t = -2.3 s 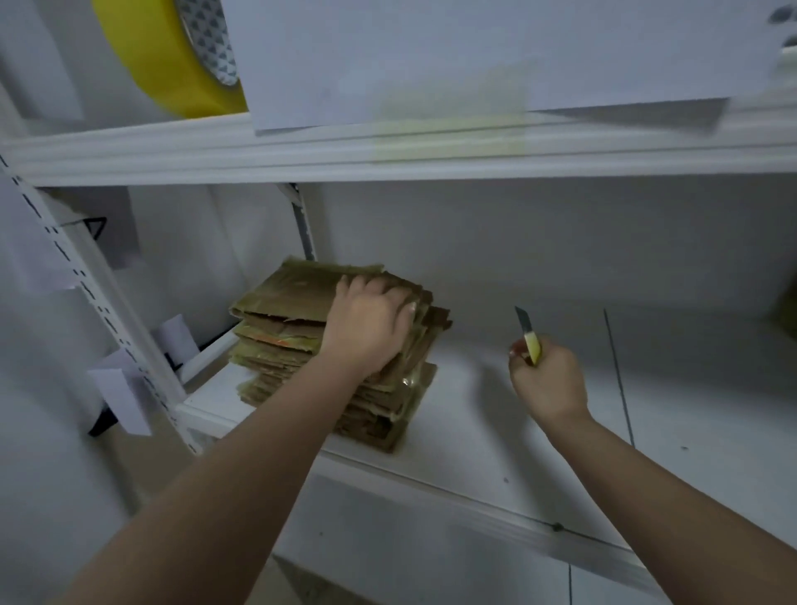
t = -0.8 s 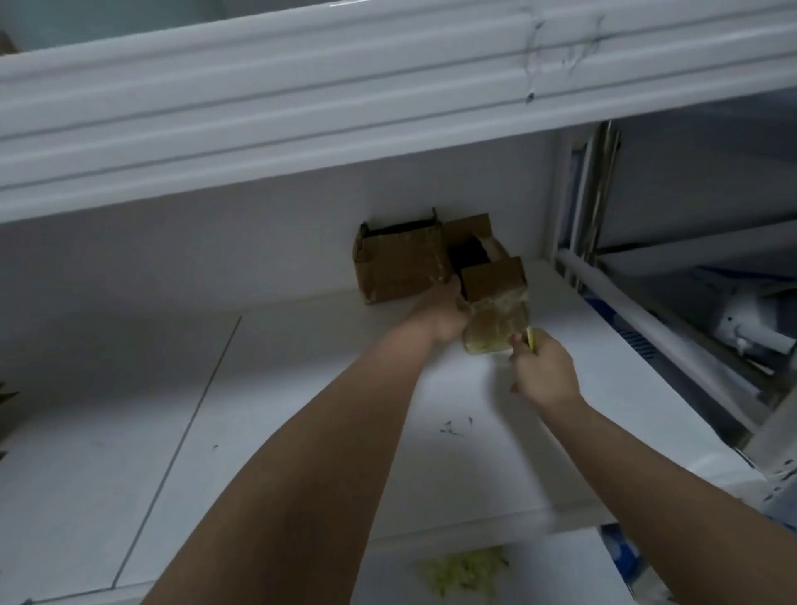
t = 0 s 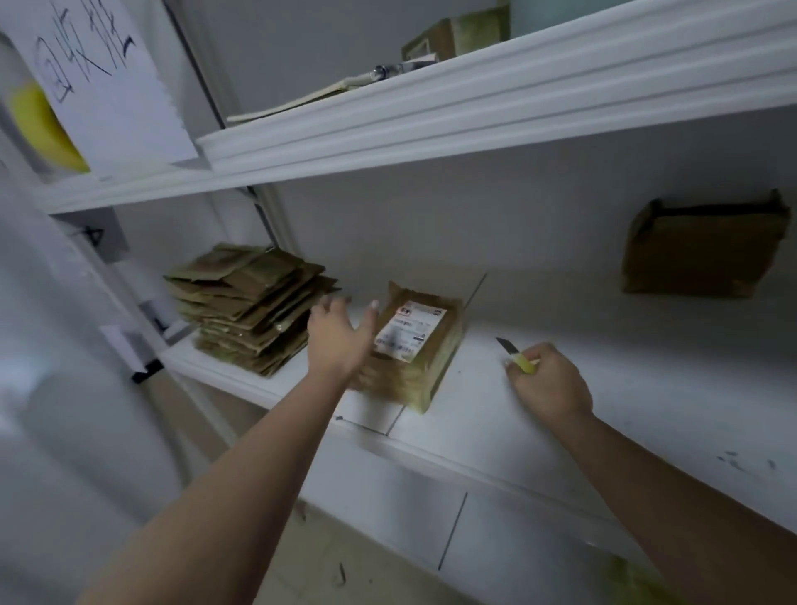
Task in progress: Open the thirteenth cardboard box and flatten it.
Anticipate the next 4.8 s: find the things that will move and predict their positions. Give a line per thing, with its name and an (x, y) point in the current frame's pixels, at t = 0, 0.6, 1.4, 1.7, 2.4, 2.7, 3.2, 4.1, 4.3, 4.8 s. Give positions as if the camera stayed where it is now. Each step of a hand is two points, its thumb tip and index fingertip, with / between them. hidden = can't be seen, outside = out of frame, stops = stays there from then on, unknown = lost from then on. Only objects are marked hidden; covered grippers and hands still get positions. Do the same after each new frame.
yellow utility knife: (521, 361) (483, 370) (462, 343) (447, 366) (442, 417) (464, 416) (467, 419) (507, 408) (518, 397) (498, 386)
cardboard box with white shipping label: (410, 346) (402, 357) (405, 361) (405, 363) (405, 366) (401, 369) (400, 370) (419, 377) stops
left hand: (374, 301)/(350, 297) (406, 370)/(401, 332) (408, 351)/(405, 334) (413, 351)/(407, 337) (419, 351)/(402, 340) (425, 352)/(402, 337) (431, 350)/(403, 337) (383, 400)/(416, 355) (410, 400)/(418, 356) (418, 386)/(415, 349)
right hand: (507, 354)/(520, 358) (484, 377)/(480, 370) (457, 355)/(455, 353) (444, 376)/(434, 380) (448, 429)/(439, 436) (460, 425)/(466, 421) (467, 441)/(476, 428) (502, 408)/(502, 406) (515, 393)/(518, 396) (504, 384)/(507, 386)

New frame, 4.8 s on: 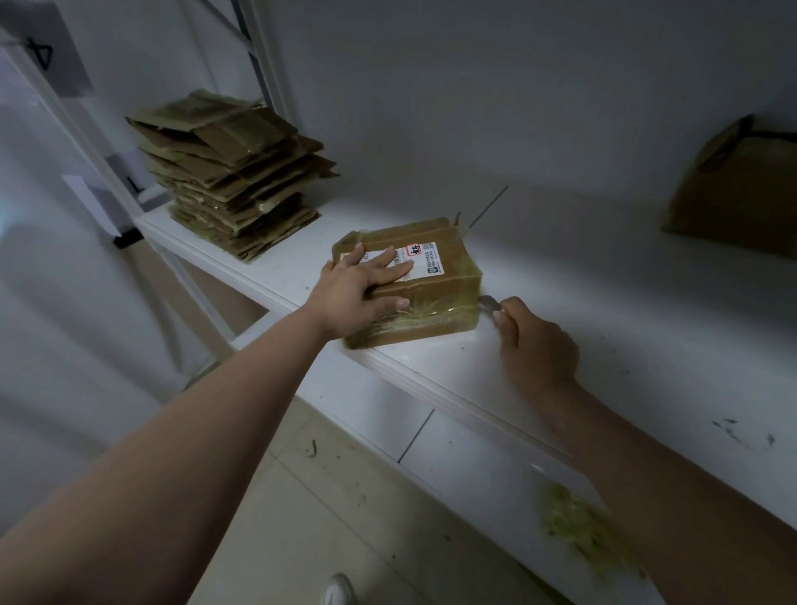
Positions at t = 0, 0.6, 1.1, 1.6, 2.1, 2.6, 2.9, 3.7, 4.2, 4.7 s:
yellow utility knife: (496, 311) (508, 328) (425, 325) (435, 357) (433, 363) (451, 377) (474, 355) (495, 327) (474, 335) (479, 328)
cardboard box with white shipping label: (411, 284) (411, 284) (410, 279) (409, 283) (409, 281) (414, 293) (411, 293) (405, 289) (398, 295) (400, 294)
left hand: (406, 296)/(410, 255) (403, 298)/(403, 252) (399, 289)/(403, 258) (399, 292)/(404, 254) (399, 294)/(403, 250) (404, 300)/(407, 249) (411, 318)/(406, 245) (391, 316)/(407, 259) (377, 329)/(398, 267) (382, 322)/(405, 259)
right hand: (503, 310)/(505, 313) (503, 326)/(512, 319) (430, 330)/(418, 311) (418, 356)/(414, 337) (418, 361)/(413, 339) (436, 370)/(426, 352) (461, 344)/(460, 329) (490, 324)/(499, 327) (463, 331)/(472, 336) (474, 320)/(475, 340)

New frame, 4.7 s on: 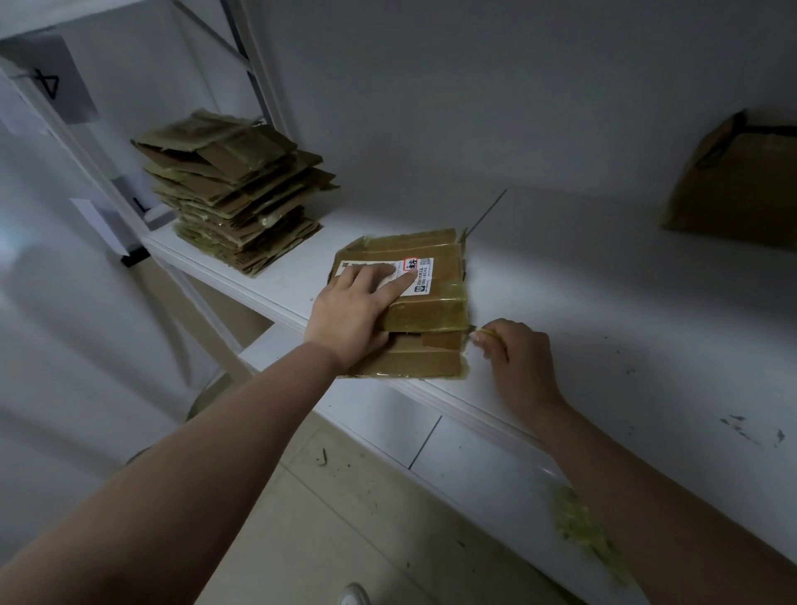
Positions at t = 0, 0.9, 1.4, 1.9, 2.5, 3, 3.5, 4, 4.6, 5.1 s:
yellow utility knife: (482, 333) (518, 317) (500, 327) (497, 333) (443, 348) (466, 324) (478, 313) (516, 309) (504, 300) (517, 294)
cardboard box with white shipping label: (403, 303) (413, 295) (424, 296) (444, 281) (438, 280) (450, 260) (456, 254) (456, 266) (459, 293) (454, 288)
left hand: (387, 331)/(406, 268) (416, 325)/(411, 249) (413, 302)/(409, 255) (437, 267)/(422, 246) (403, 331)/(414, 260) (426, 275)/(430, 228) (440, 286)/(442, 218) (445, 306)/(454, 241) (435, 348)/(444, 261) (474, 353)/(468, 261)
right hand: (477, 326)/(479, 346) (495, 320)/(506, 312) (497, 351)/(497, 325) (502, 343)/(489, 347) (447, 356)/(433, 356) (469, 312)/(450, 326) (482, 299)/(465, 317) (526, 292)/(504, 315) (490, 296)/(481, 313) (475, 282)/(483, 292)

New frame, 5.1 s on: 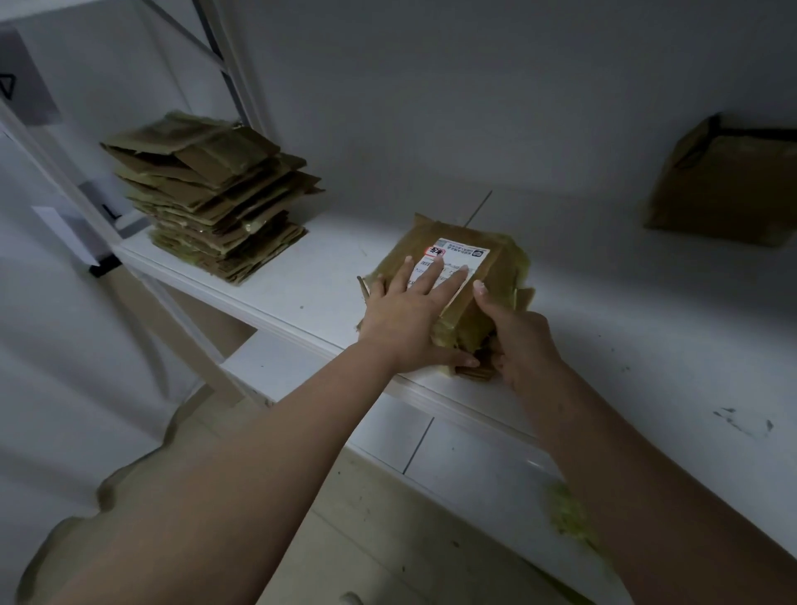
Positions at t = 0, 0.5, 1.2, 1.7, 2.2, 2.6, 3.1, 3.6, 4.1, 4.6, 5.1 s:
yellow utility knife: (514, 297) (543, 283) (532, 312) (532, 301) (523, 299) (554, 315) (604, 229) (502, 323) (498, 324) (473, 320) (471, 306)
cardboard box with white shipping label: (451, 292) (459, 288) (433, 303) (439, 299) (435, 302) (447, 311) (462, 317) (440, 333) (444, 330) (448, 338) (441, 338)
left hand: (474, 357)/(464, 264) (478, 318)/(471, 260) (400, 324)/(362, 262) (393, 327)/(391, 286) (423, 330)/(382, 291) (380, 368)/(385, 291) (414, 376)/(421, 301) (436, 311)/(425, 273) (454, 343)/(445, 298) (442, 321)/(425, 275) (445, 320)/(427, 281)
right hand: (473, 286)/(480, 296) (534, 273)/(509, 300) (485, 321)/(514, 306) (491, 304)/(515, 296) (478, 306)/(504, 301) (516, 327)/(513, 331) (575, 243)/(571, 228) (496, 316)/(504, 299) (502, 327)/(509, 319) (466, 317)/(468, 277) (470, 312)/(472, 285)

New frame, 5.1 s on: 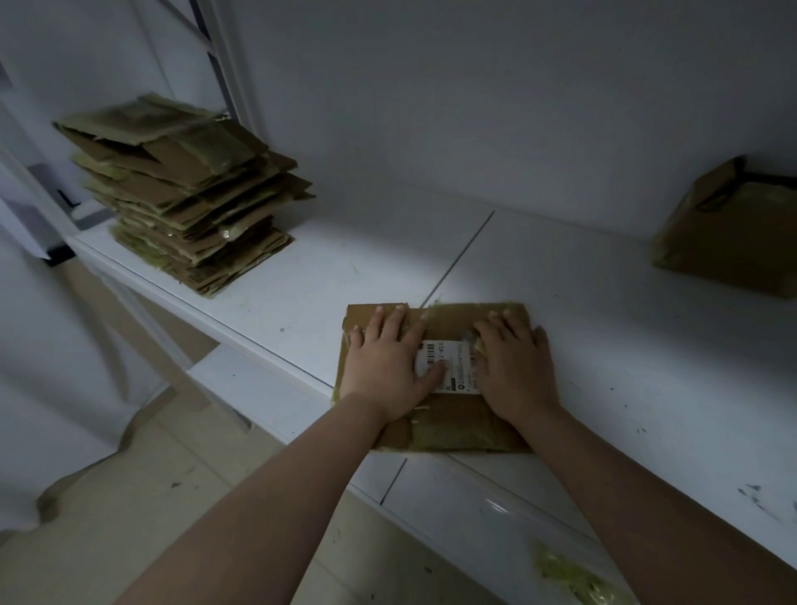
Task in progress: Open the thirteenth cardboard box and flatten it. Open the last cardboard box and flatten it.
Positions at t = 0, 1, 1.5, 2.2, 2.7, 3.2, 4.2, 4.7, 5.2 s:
yellow utility knife: (473, 343) (499, 352) (529, 331) (261, 87) (233, 185) (242, 187) (288, 180) (549, 248) (775, 246)
cardboard box with white shipping label: (438, 377) (444, 374) (459, 335) (223, 110) (218, 188) (223, 194) (174, 139) (174, 130) (174, 130)
plain brown cardboard box: (732, 230) (732, 230) (732, 230) (732, 230) (732, 230) (732, 230) (732, 230) (732, 230) outside
left hand: (445, 359)/(426, 311) (417, 371)/(368, 348) (430, 342)/(375, 276) (125, 62)/(126, 28) (155, 168)/(164, 148) (166, 174)/(173, 156) (137, 115)/(157, 119) (421, 224)/(436, 215) (611, 273)/(629, 239)
right hand: (473, 350)/(475, 318) (500, 370)/(525, 342) (518, 339)/(534, 334) (243, 87)/(264, 98) (224, 189)/(247, 179) (235, 192)/(254, 177) (280, 177)/(285, 192) (544, 243)/(541, 264) (774, 248)/(776, 236)

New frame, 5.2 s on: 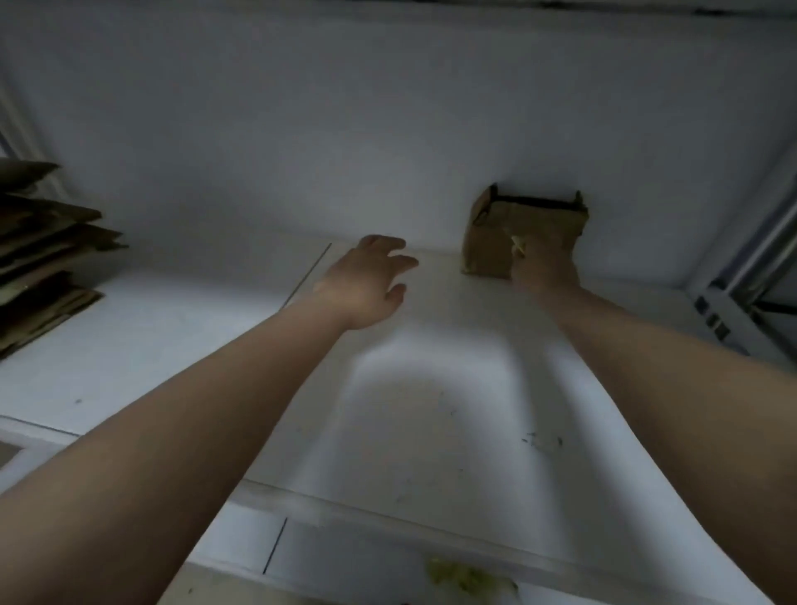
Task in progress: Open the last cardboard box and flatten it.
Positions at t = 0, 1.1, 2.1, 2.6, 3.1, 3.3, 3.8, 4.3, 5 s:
yellow utility knife: (517, 247) (340, 217) (295, 347) (325, 351) (324, 348) (322, 347) (322, 351) (311, 414) (324, 403)
plain brown cardboard box: (521, 233) (178, 302) (109, 373) (247, 399) (267, 396) (255, 395) (254, 395) (273, 404) (290, 418)
left hand: (403, 282)/(414, 253) (248, 252)/(222, 285) (186, 354)/(207, 322) (232, 377)/(231, 345) (231, 388)/(230, 355) (233, 388)/(231, 354) (256, 371)/(247, 354) (251, 375)/(241, 354) (298, 389)/(272, 358)
right hand: (514, 249)/(518, 240) (339, 225)/(331, 214) (309, 357)/(297, 365) (333, 357)/(324, 373) (328, 352)/(320, 370) (323, 351)/(315, 371) (324, 367)/(320, 380) (319, 424)/(303, 443) (323, 407)/(322, 432)

